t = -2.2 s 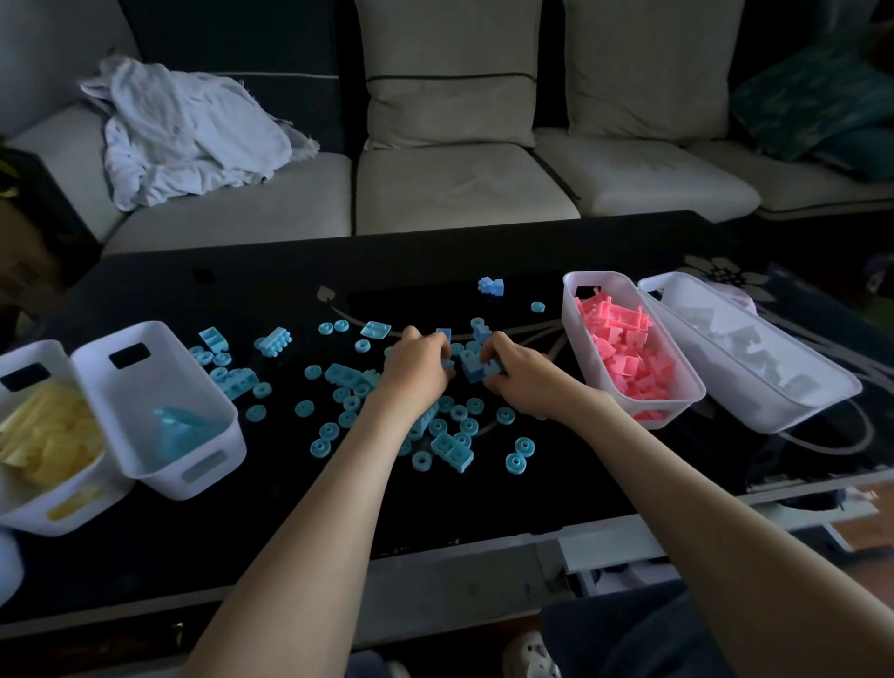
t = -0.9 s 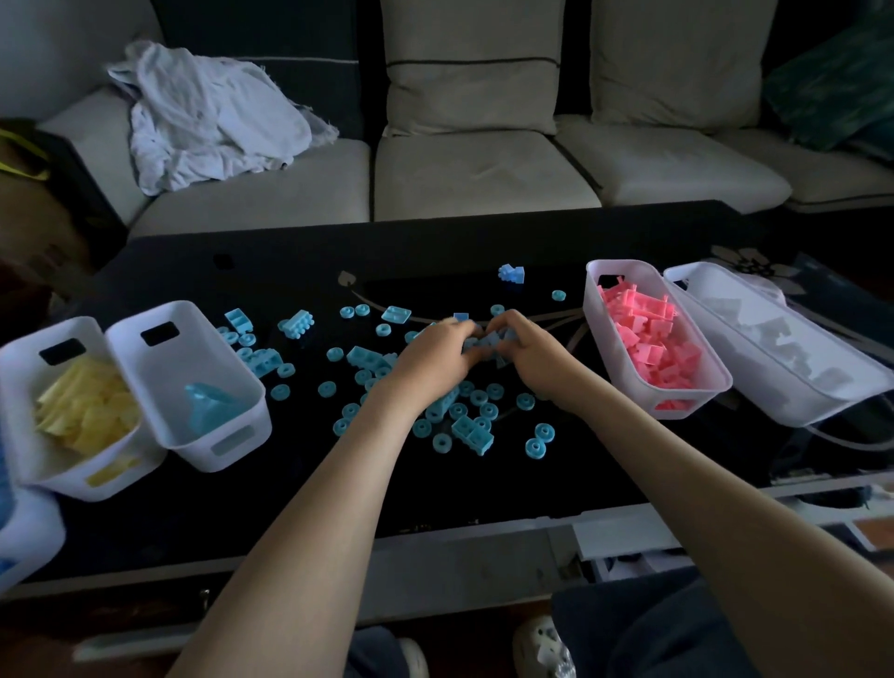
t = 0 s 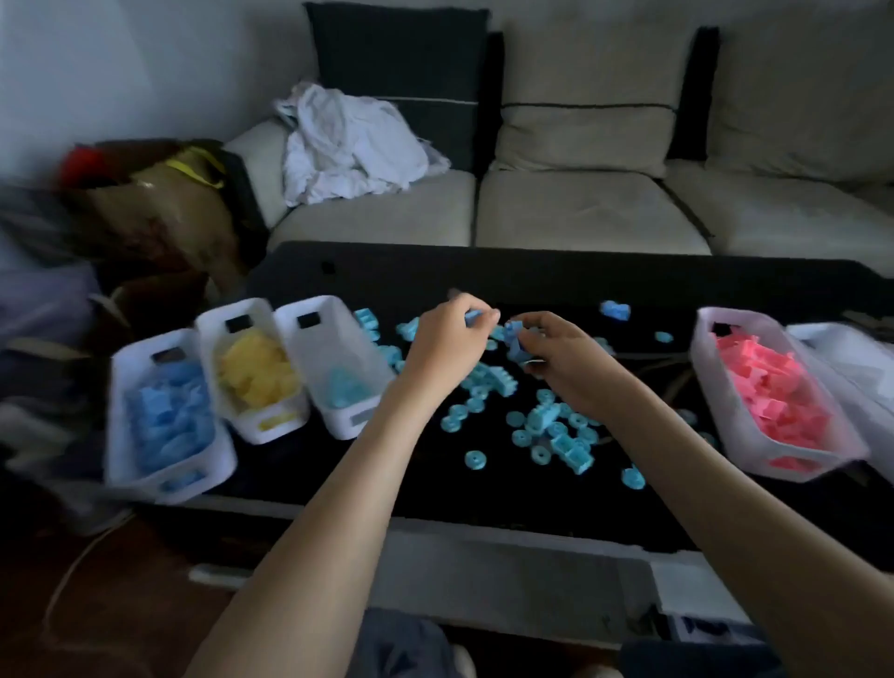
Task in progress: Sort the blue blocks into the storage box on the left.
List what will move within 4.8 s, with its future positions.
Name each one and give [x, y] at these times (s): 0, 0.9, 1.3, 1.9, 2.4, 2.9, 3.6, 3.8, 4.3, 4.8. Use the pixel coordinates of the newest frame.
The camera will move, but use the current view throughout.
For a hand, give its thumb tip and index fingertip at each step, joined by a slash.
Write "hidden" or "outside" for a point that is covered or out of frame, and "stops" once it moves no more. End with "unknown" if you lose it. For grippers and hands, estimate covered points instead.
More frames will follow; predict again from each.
blue studded block: [615, 310] [615, 310] [615, 310] [615, 310] [615, 310] [615, 310] [527, 307] [495, 306] [398, 302] hidden
handful of blue blocks: [518, 340] [155, 388] hidden hidden hidden hidden hidden hidden hidden hidden
handful of blue blocks: [475, 317] [144, 375] hidden hidden hidden hidden hidden hidden hidden hidden
small blue block: [557, 346] [557, 346] [557, 346] hidden hidden [557, 324] [604, 315] [561, 313] [389, 306] [110, 378]
left hand: [493, 304]/[492, 312] [158, 410]/[137, 360] [99, 390]/[108, 371] [490, 305]/[512, 296] [563, 344]/[576, 331] [577, 331]/[569, 328] [605, 316]/[607, 304] [608, 309]/[601, 318] [389, 309]/[394, 305] [115, 378]/[119, 368]
right hand: [517, 331]/[506, 325] [165, 425]/[131, 376] [140, 447]/[129, 385] [520, 332]/[501, 321] [588, 346]/[576, 315] [590, 344]/[573, 330] [606, 317]/[617, 292] [609, 320]/[615, 311] [406, 306]/[408, 303] [142, 399]/[144, 382]

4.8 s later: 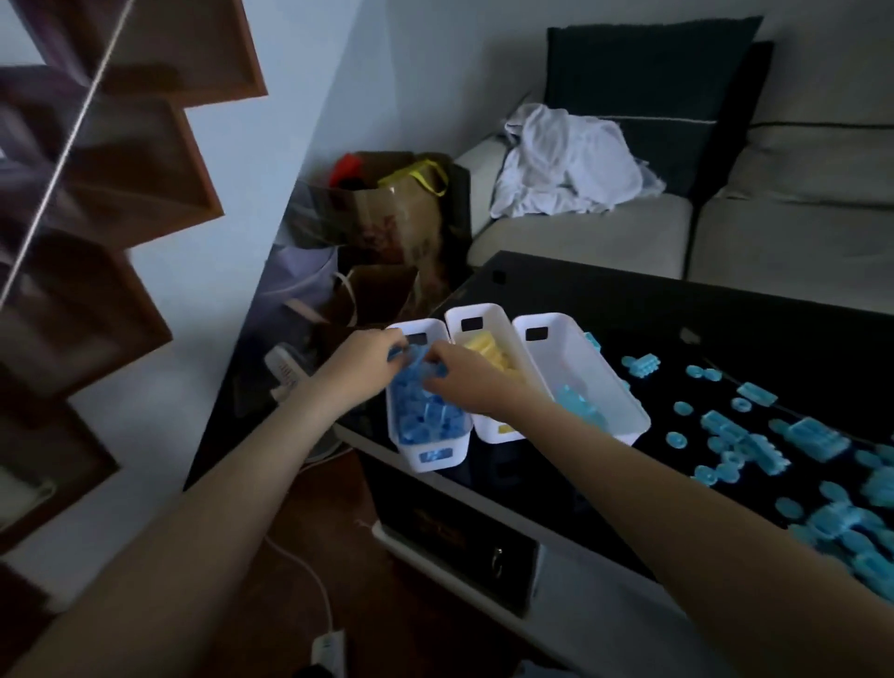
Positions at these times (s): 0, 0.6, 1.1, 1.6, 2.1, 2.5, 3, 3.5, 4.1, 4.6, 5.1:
small blue block: outside outside outside outside outside outside [686, 389] hidden hidden hidden hidden
left hand: [405, 352]/[404, 345] [455, 360]/[480, 324] [737, 447]/[754, 396] [868, 572]/[843, 482] [857, 535]/[817, 463] [857, 534]/[814, 470] [616, 390]/[634, 330] [360, 402]/[356, 361] [821, 540]/[816, 469] [797, 504]/[772, 467] [782, 487]/[748, 475]
right hand: [427, 377]/[424, 362] [461, 385]/[451, 357] [796, 482]/[781, 433] [879, 557]/[893, 493] [880, 532]/[869, 485] outside [667, 391]/[666, 372] [417, 401]/[417, 362] [860, 569]/outside [865, 529]/[858, 477] [840, 496]/[871, 485]

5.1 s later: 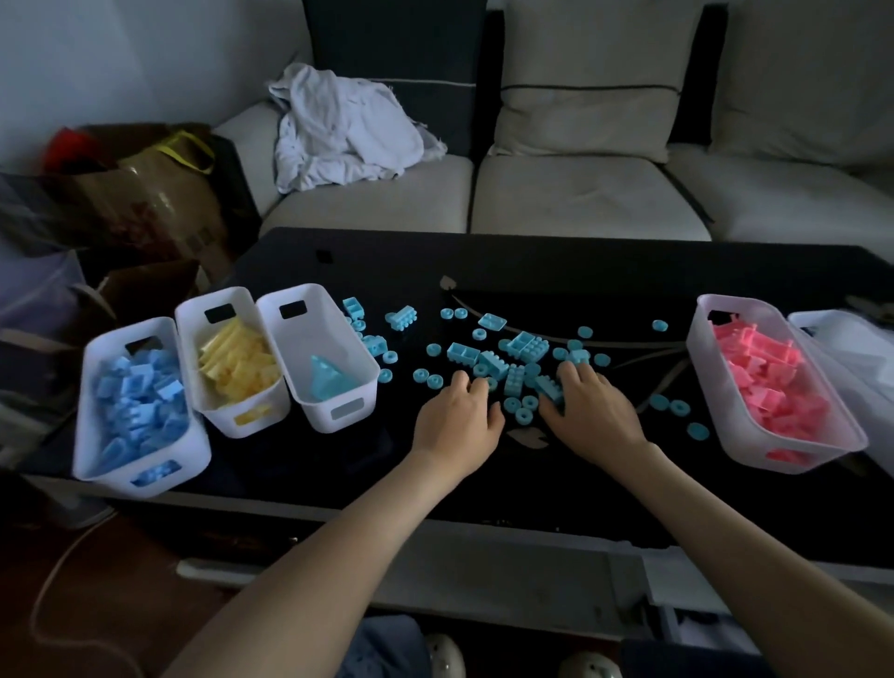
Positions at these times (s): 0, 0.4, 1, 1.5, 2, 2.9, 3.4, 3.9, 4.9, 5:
white storage box with teal blocks: [319, 356] [319, 356] [319, 356] [319, 356] [319, 356] [331, 367] [359, 374] [350, 387] [334, 381] [334, 381]
handful of teal blocks: [550, 389] [554, 387] [562, 365] [501, 315] [332, 309] hidden hidden hidden hidden hidden
teal studded block: [402, 317] [402, 317] [402, 317] [402, 317] [402, 317] [402, 317] hidden hidden [412, 312] [423, 314]
left hand: [497, 395]/[478, 394] [502, 401]/[482, 409] [506, 381]/[483, 403] [309, 281]/[327, 314] [284, 300]/[299, 311] [300, 311]/[310, 311] [318, 344]/[313, 308] [328, 340]/[325, 303] [344, 314]/[334, 296] [342, 312]/[338, 299]
right hand: [538, 389]/[559, 374] [545, 388]/[563, 377] [560, 374]/[576, 375] [494, 320]/[509, 332] [334, 337]/[339, 326] [299, 346]/[328, 324] [393, 308]/[377, 301] [354, 346]/[341, 306] [362, 329]/[354, 322] [374, 332]/[360, 323]

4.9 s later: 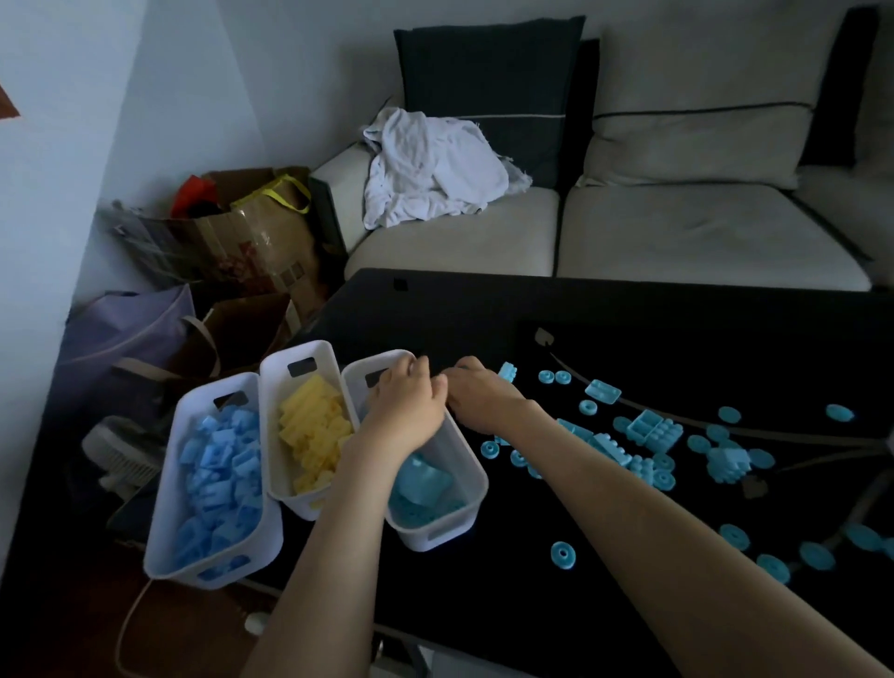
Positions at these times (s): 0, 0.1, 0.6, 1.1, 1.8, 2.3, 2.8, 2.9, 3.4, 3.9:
white storage box with teal blocks: [419, 452] [419, 452] [422, 456] [421, 456] [425, 466] [434, 464] stops
teal studded block: [507, 373] [520, 376] [536, 376] hidden hidden [538, 378] stops
handful of teal blocks: hidden hidden hidden hidden hidden hidden [603, 434] [603, 434] [613, 439] [622, 424]
left hand: [435, 378]/[423, 354] [433, 376]/[427, 357] [387, 418]/[383, 377] [399, 436]/[397, 398] [408, 426]/[403, 377] [643, 541]/[592, 450] [587, 471]/[568, 442] [589, 470]/[571, 441] [592, 463]/[574, 440] [584, 439]/[563, 449]
right hand: [451, 391]/[441, 381] [465, 396]/[448, 383] [508, 401]/[516, 397] [507, 364]/[519, 384] [464, 366]/[457, 357] [594, 463]/[605, 406] [602, 449]/[621, 407] [608, 445]/[621, 409] [615, 445]/[624, 422] [622, 431]/[638, 429]

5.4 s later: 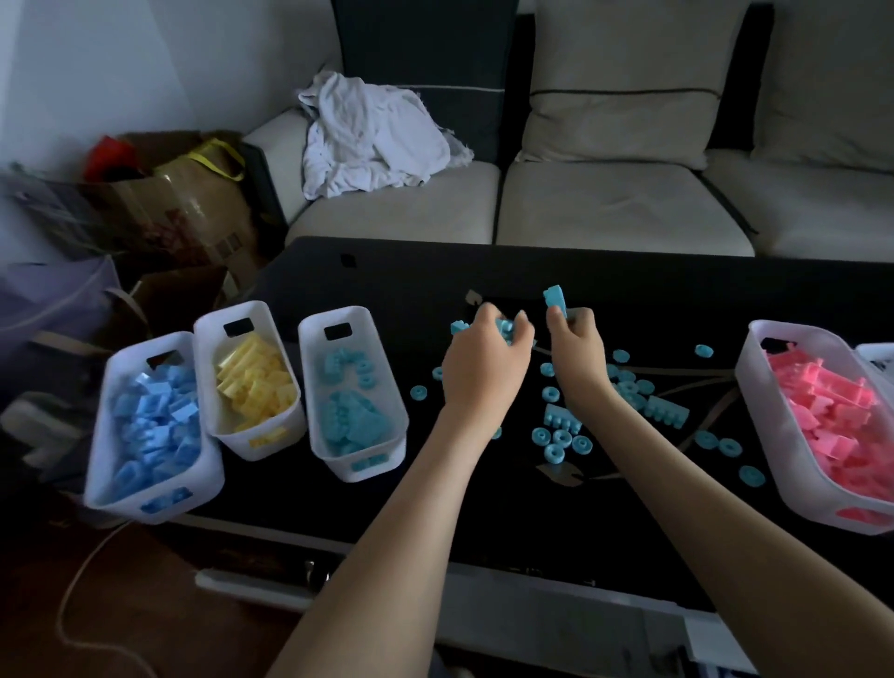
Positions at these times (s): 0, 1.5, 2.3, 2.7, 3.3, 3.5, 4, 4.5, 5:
handful of teal pieces: [504, 328] [381, 365] hidden hidden hidden hidden hidden hidden hidden
left hand: [521, 306]/[507, 329] [389, 363]/[381, 361] [394, 344]/[383, 337] [416, 379]/[428, 363] [408, 369]/[410, 360] [388, 344]/[383, 373] [310, 346]/[332, 367] [357, 363]/[359, 377] [359, 356]/[361, 387]
right hand: [557, 302]/[554, 316] [445, 376]/[463, 318] [437, 370]/[446, 357] [445, 376]/[453, 375] [449, 366]/[460, 378] [451, 349]/[463, 358] [318, 346]/[328, 357] [421, 401]/[412, 383] [446, 399]/[461, 400]

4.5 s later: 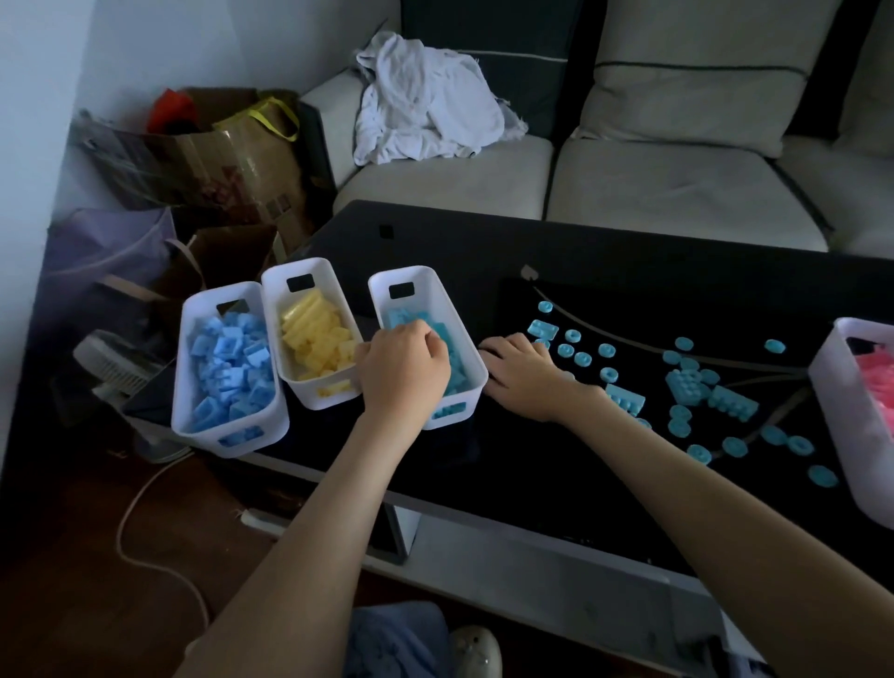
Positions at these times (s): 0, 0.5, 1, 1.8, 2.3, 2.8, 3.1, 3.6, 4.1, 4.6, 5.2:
white storage box with teal blocks: [429, 347] [429, 347] [429, 347] [429, 347] [447, 339] [446, 345] stops
flat teal block: [542, 330] [542, 330] [542, 330] [542, 330] [540, 329] [531, 336] [488, 294] hidden hidden hidden hidden
left hand: [424, 324]/[423, 339] [427, 317]/[424, 348] [429, 312]/[432, 346] [427, 315]/[432, 336] [469, 328]/[478, 317] [407, 355]/[416, 314] [410, 351]/[421, 317] [406, 325]/[416, 315] [392, 290]/[392, 290] [646, 418]/[636, 358] [649, 424]/[639, 382]
right hand: [478, 369]/[467, 351] [500, 370]/[518, 372] [512, 352]/[526, 358] [445, 295]/[442, 302] [539, 356]/[539, 320] [548, 330]/[542, 333] [502, 293]/[493, 287] [476, 369]/[481, 370] [459, 333]/[464, 321] [651, 390]/[682, 343] [659, 393]/[657, 366]

